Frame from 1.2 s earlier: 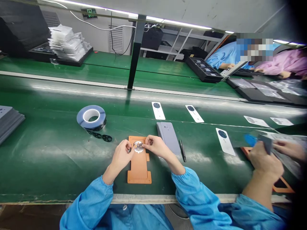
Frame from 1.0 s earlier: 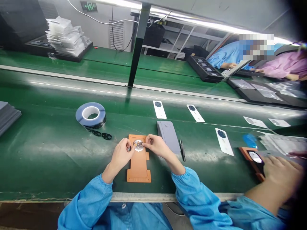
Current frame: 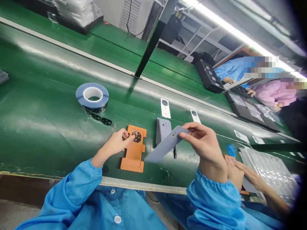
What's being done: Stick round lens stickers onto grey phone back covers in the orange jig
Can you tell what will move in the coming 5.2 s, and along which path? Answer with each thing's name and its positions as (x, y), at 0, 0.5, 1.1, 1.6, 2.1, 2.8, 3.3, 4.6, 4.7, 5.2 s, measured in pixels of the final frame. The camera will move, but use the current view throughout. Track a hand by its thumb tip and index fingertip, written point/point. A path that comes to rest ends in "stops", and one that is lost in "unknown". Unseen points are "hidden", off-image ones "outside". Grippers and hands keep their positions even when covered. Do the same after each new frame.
grey phone back cover: (166, 144) (138, 149) (134, 148) (136, 148) (127, 146) (133, 96) (139, 95) (161, 97) stops
round black lens sticker: (136, 137) (136, 137) hidden hidden (132, 134) (136, 87) (143, 87) (163, 91) stops
left hand: (133, 137)/(128, 139) (133, 151)/(127, 141) (131, 150)/(126, 145) (131, 149)/(127, 147) (127, 144)/(126, 133) (115, 135)/(112, 123) (101, 138)/(96, 130) (123, 140)/(117, 141) (132, 142)/(127, 142) (131, 135)/(130, 134)
right hand: (177, 133)/(179, 128) (145, 137)/(145, 134) (137, 144)/(132, 135) (142, 145)/(142, 136) (144, 154)/(141, 143) (138, 103)/(137, 99) (135, 107)/(133, 104) (138, 140)/(138, 138) (140, 139)/(139, 136) (143, 134)/(142, 132)

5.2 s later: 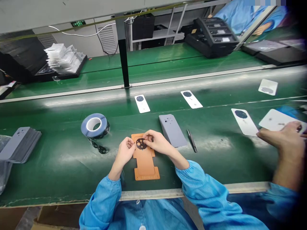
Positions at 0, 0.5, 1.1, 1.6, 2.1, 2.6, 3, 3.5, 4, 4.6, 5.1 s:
grey phone back cover: (173, 130) (173, 130) (173, 130) (173, 130) (173, 130) (173, 130) (173, 130) (173, 131) (171, 134) (143, 151) (136, 162)
left hand: (136, 145)/(133, 145) (136, 144)/(134, 144) (137, 145)/(133, 145) (136, 144)/(133, 145) (137, 144)/(133, 145) (137, 144)/(134, 145) (137, 145)/(134, 145) (135, 146)/(133, 147) (132, 162)/(129, 162) (134, 168)/(128, 153) (140, 168)/(131, 151)
right hand: (145, 141)/(144, 140) (145, 141)/(144, 139) (146, 140)/(149, 140) (146, 140)/(149, 141) (146, 141)/(150, 141) (146, 141)/(150, 141) (147, 142)/(150, 141) (171, 127)/(169, 112) (171, 125)/(170, 114) (159, 134)/(155, 125) (146, 147)/(140, 140)

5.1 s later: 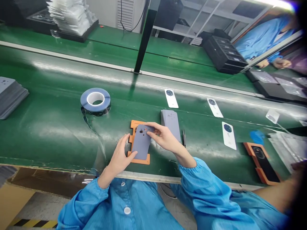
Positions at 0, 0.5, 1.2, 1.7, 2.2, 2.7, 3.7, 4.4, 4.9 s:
grey phone back cover: (141, 142) (140, 141) (140, 141) (133, 140) (126, 121) (139, 93) (155, 92) stops
round black lens sticker: hidden hidden hidden (133, 128) (125, 109) (139, 87) (154, 86) stops
round black lens sticker: hidden hidden hidden hidden hidden hidden (123, 135) (142, 131) (142, 130)
left hand: (135, 151)/(129, 134) (135, 151)/(132, 135) (134, 150)/(131, 134) (128, 145)/(122, 133) (116, 138)/(107, 126) (90, 137)/(77, 128) (100, 120)/(104, 119) (133, 134)/(131, 133) (135, 130)/(133, 129)
right hand: (148, 132)/(143, 125) (144, 134)/(140, 124) (142, 137)/(142, 128) (144, 151)/(140, 140) (134, 131)/(133, 120) (144, 98)/(145, 95) (129, 129)/(128, 134) (146, 131)/(145, 128) (146, 130)/(145, 128)

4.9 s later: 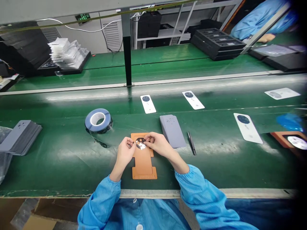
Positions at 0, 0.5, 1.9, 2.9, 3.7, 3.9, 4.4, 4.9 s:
grey phone back cover: (173, 131) (173, 131) (173, 131) (137, 158) (139, 158) (134, 157) (126, 156) (131, 108)
round black lens sticker: (141, 143) (142, 142) (139, 144) hidden hidden hidden (122, 144) (127, 102)
left hand: (135, 144)/(133, 143) (135, 144)/(133, 143) (130, 161)/(128, 152) (139, 168)/(132, 149) (137, 161)/(130, 146) (128, 154)/(124, 144) (124, 153)/(117, 143) (102, 155)/(88, 146)
right hand: (146, 143)/(145, 140) (145, 142)/(147, 141) (173, 117)/(176, 112) (139, 149)/(135, 140) (148, 154)/(146, 146) (145, 160)/(140, 150) (137, 161)/(134, 150) (137, 111)/(137, 108)

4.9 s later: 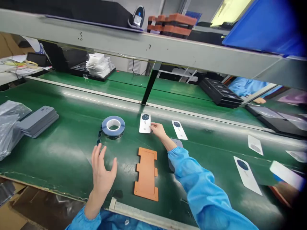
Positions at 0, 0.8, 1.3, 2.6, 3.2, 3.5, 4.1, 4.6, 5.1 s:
grey phone back cover: (145, 123) (167, 128) stops
grey phone back cover: (177, 148) (177, 148) (177, 148) (177, 148) (177, 148) (177, 148) (179, 156) (182, 153) (149, 168)
round black lens sticker: (145, 117) (166, 123) stops
round black lens sticker: hidden (118, 157) (144, 157) (149, 158) (149, 158) (149, 158) (148, 159) (148, 159) hidden
left hand: (115, 159)/(106, 146) (121, 162)/(120, 153) (119, 156)/(114, 147) (142, 157)/(139, 158) (142, 157)/(139, 158) (142, 158)/(139, 158) (140, 158)/(137, 158) (134, 161)/(132, 165) (139, 177)/(139, 165)
right hand: (150, 128)/(149, 125) (121, 156)/(117, 151) (147, 155)/(146, 159) (153, 159)/(154, 157) (153, 158)/(155, 158) (153, 158)/(155, 158) (178, 148)/(178, 137) (183, 144)/(184, 137) (153, 157)/(150, 151)

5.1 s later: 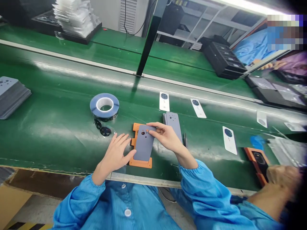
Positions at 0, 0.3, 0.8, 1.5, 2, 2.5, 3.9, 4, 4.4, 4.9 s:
grey phone back cover: (144, 143) (143, 144) (142, 142) (149, 145) (138, 141) (150, 93) (161, 93) stops
round black lens sticker: hidden hidden hidden hidden (137, 127) (151, 87) (163, 87) stops
round black lens sticker: hidden hidden hidden hidden hidden hidden (121, 138) (132, 135) (142, 133) (143, 133)
left hand: (134, 151)/(134, 139) (134, 151)/(133, 140) (133, 150)/(134, 140) (134, 144)/(134, 140) (128, 139)/(129, 145) (110, 137)/(103, 129) (112, 140)/(108, 125) (113, 138)/(109, 122) (115, 127)/(110, 113) (134, 138)/(133, 139)
right hand: (149, 131)/(146, 126) (148, 133)/(145, 128) (135, 147)/(136, 133) (150, 146)/(147, 138) (138, 150)/(138, 134) (151, 98)/(152, 95) (126, 135)/(125, 139) (136, 133)/(135, 137) (146, 134)/(146, 132) (147, 133)/(147, 132)

